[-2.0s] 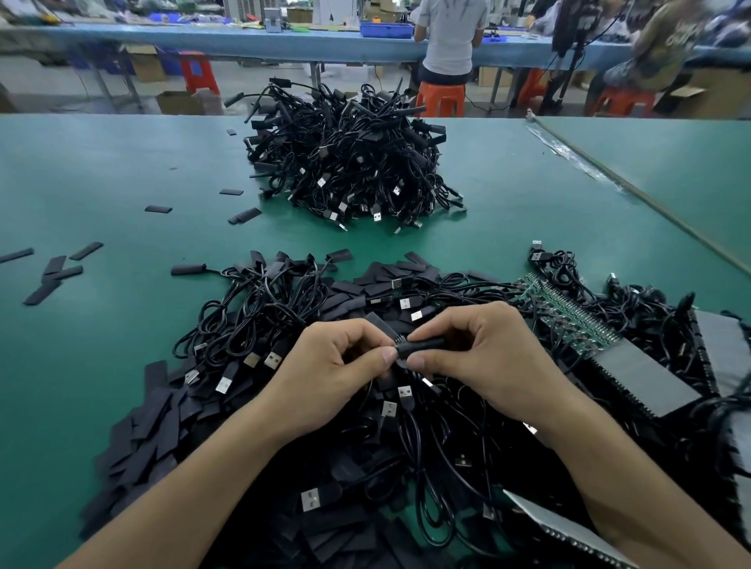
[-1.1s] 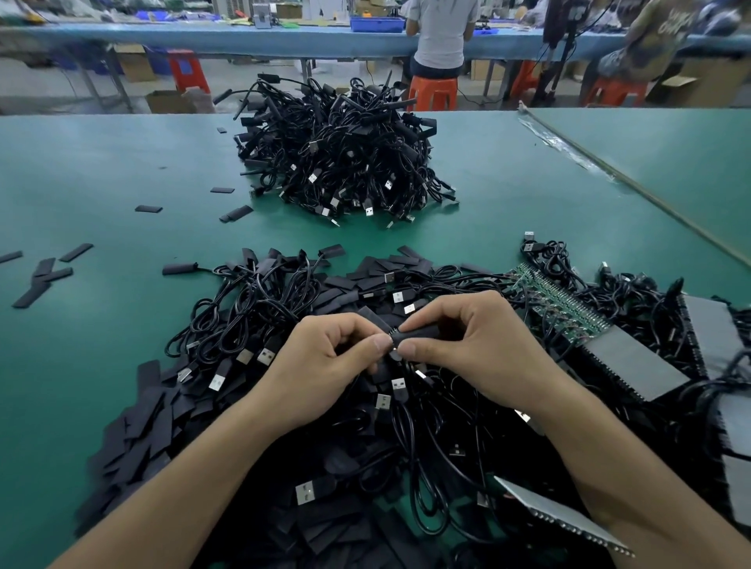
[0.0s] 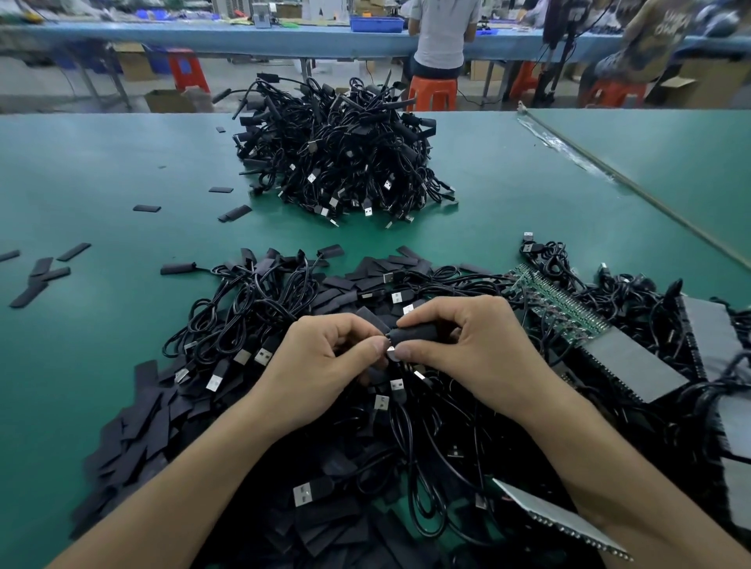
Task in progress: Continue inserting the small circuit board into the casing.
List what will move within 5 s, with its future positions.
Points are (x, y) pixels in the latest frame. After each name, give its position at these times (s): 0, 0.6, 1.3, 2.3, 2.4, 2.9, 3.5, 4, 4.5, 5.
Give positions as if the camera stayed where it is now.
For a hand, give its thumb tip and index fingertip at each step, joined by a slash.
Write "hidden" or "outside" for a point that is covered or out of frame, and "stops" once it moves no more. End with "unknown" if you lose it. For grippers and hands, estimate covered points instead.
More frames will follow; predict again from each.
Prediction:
black sleeve casing: (415, 333) (418, 334) (413, 328) (411, 338) (412, 341) (411, 350) (400, 320) (398, 316) (401, 318) (293, 209)
black USB cable with small circuit board: (386, 339) (387, 337) (383, 332) (383, 342) (383, 344) (383, 357) (383, 338) (381, 331) (384, 330) (281, 246)
left hand: (382, 342)/(388, 350) (388, 347)/(388, 350) (376, 345)/(382, 341) (380, 348)/(383, 357) (384, 353)/(383, 359) (382, 358)/(381, 367) (377, 346)/(382, 351) (377, 338)/(381, 342) (384, 335)/(380, 333) (283, 249)/(287, 269)
right hand: (392, 351)/(397, 328) (394, 353)/(390, 324) (398, 348)/(403, 322) (399, 357)/(399, 334) (399, 361)/(397, 335) (401, 367)/(392, 345) (410, 320)/(416, 289) (406, 320)/(406, 296) (411, 312)/(408, 288) (446, 281)/(439, 271)

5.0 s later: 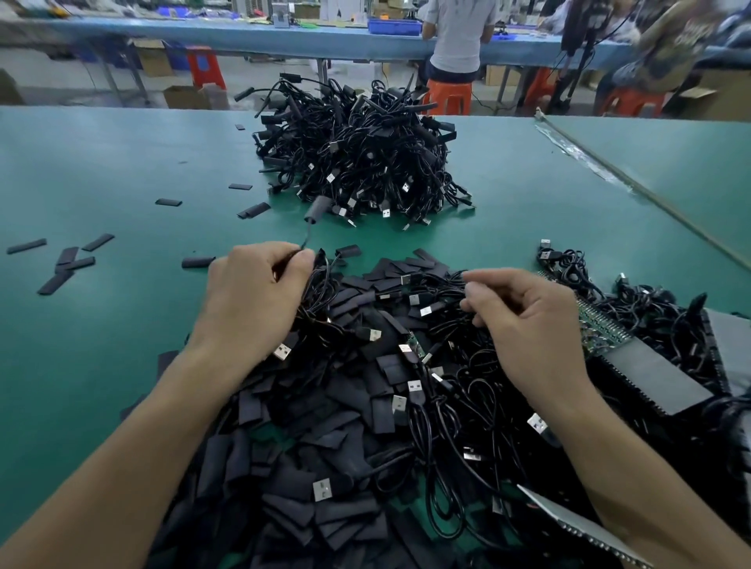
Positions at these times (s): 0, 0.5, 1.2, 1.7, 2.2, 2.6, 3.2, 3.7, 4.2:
black USB cable with small circuit board: (417, 347) hidden hidden (407, 311) (393, 272) (316, 206) (398, 284) (459, 302) (448, 301)
green circuit board panel with grey back: (583, 527) (583, 527) (583, 527) (583, 527) (583, 527) (547, 521) (542, 542) (542, 536) (519, 535)
left hand: (307, 248)/(309, 267) (341, 277)/(334, 251) (410, 362)/(406, 343) (424, 347)/(407, 333) (414, 307)/(399, 321) (341, 222)/(369, 253) (417, 323)/(405, 292) (383, 307)/(368, 313) (436, 344)/(408, 322)
right hand: (467, 285)/(461, 275) (411, 343)/(407, 315) (401, 340)/(408, 321) (417, 315)/(411, 318) (436, 296)/(430, 286) (388, 345)/(373, 337) (415, 311)/(407, 304) (492, 298)/(485, 273) (464, 287)/(466, 272)

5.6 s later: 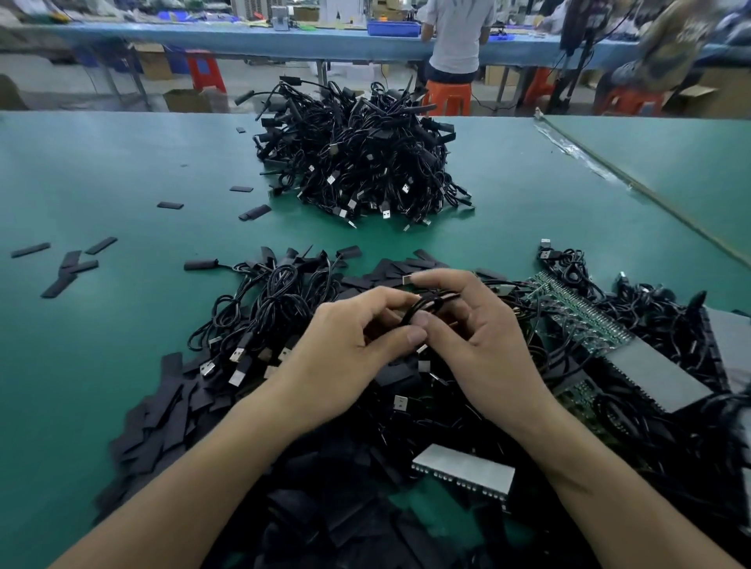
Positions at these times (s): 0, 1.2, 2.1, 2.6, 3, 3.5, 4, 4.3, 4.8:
black USB cable with small circuit board: (426, 305) (391, 318) (381, 320) (382, 321) (393, 315) (390, 317) (386, 301) (390, 307) (383, 317)
green circuit board panel with grey back: (464, 472) (460, 504) stops
left hand: (423, 331)/(433, 307) (392, 327)/(357, 335) (380, 303)/(366, 311) (373, 298)/(353, 338) (386, 317)/(381, 326) (383, 322)/(380, 324) (367, 305)/(380, 301) stops
right hand: (415, 315)/(412, 280) (415, 348)/(436, 351) (409, 336)/(395, 312) (429, 311)/(412, 294) (415, 322)/(424, 317) (415, 318)/(422, 285) (416, 316)/(419, 295) (415, 317)/(415, 298) (402, 334)/(406, 308)

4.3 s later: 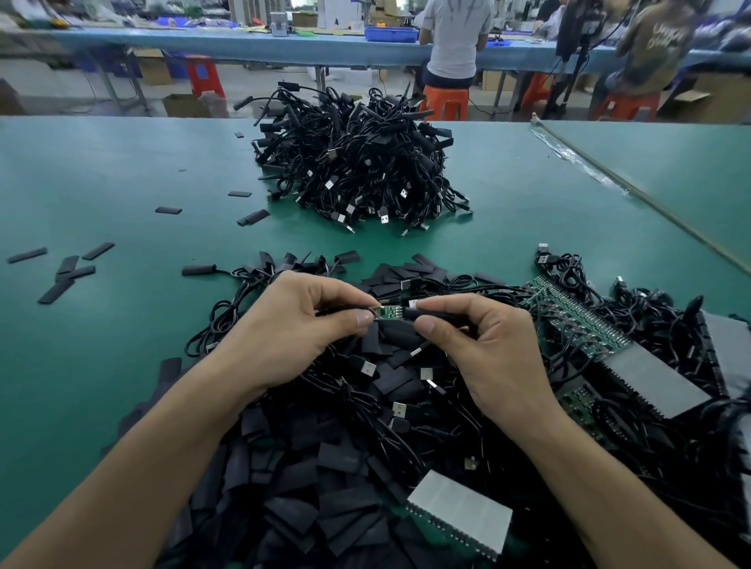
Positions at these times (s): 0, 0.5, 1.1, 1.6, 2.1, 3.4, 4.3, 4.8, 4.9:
black USB cable with small circuit board: (388, 312) (382, 323) (386, 328) (388, 331) (382, 327) (297, 277) hidden hidden hidden
black sleeve casing: (429, 316) (418, 330) (418, 330) (419, 335) (410, 321) (293, 249) hidden hidden hidden
green circuit board panel with grey back: (460, 513) (460, 513) (460, 513) (460, 513) (460, 513) (460, 513) (447, 302) (430, 311) (427, 310)
left hand: (370, 316)/(384, 307) (367, 316)/(381, 312) (378, 314)/(379, 336) (384, 328)/(381, 347) (378, 323)/(384, 343) (306, 270)/(280, 262) (376, 316)/(371, 323) (374, 354)/(366, 338) (409, 353)/(398, 331)
right hand: (414, 323)/(414, 303) (401, 340)/(404, 314) (403, 342)/(404, 313) (400, 344)/(401, 317) (403, 332)/(416, 286) (431, 308)/(432, 303) (503, 267)/(466, 268) (421, 314)/(413, 311) (422, 313)/(416, 302)

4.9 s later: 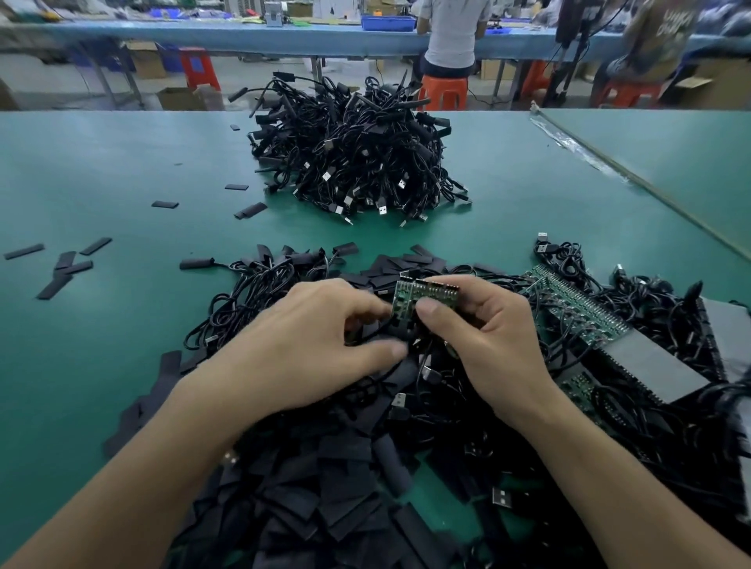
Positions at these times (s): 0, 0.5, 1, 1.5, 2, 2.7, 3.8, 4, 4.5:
green circuit board panel with grey back: (425, 299) (424, 304) (424, 313) (407, 376) stops
black USB cable with small circuit board: hidden hidden (398, 310) (328, 239) (361, 283) (366, 291) (379, 302) (363, 286) (381, 291)
black sleeve casing: hidden hidden hidden hidden hidden (396, 318) (414, 321) (410, 314) (415, 318)
left hand: (407, 342)/(397, 321) (421, 310)/(408, 313) (407, 314)/(409, 321) (323, 234)/(342, 265) (362, 296)/(363, 288) (393, 325)/(385, 309) (388, 312)/(394, 321) (363, 295)/(380, 298) (370, 301)/(389, 319)
right hand: (420, 302)/(414, 291) (422, 299)/(395, 301) (415, 308)/(388, 321) (403, 349)/(399, 347) (375, 367)/(375, 348) (408, 318)/(418, 321) (397, 334)/(399, 309) (402, 324)/(409, 301) (404, 325)/(408, 310)

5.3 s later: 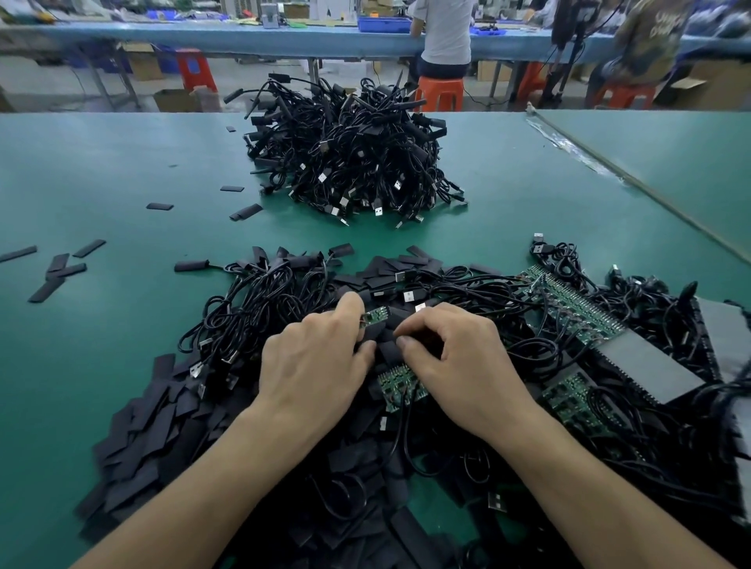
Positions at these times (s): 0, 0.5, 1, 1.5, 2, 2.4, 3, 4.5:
black USB cable with small circuit board: (374, 317) (371, 295) (356, 284) (386, 314) (374, 316) (373, 321) (378, 327) (380, 334)
black sleeve casing: (417, 334) (407, 329) (410, 319) (424, 312) (413, 319) (411, 327) (407, 332) (414, 333)
left hand: (375, 342)/(350, 332) (381, 335)/(353, 330) (372, 291)/(376, 321) (373, 311)/(383, 320) (362, 308)/(385, 322) (364, 311)/(387, 325) (382, 316)/(367, 326) (373, 342)/(381, 337)
right hand: (400, 337)/(392, 335) (396, 335)/(385, 321) (392, 332)/(395, 302) (401, 322)/(407, 297) (389, 331)/(397, 303) (385, 342)/(390, 311) (382, 345)/(385, 316) (392, 345)/(388, 319)

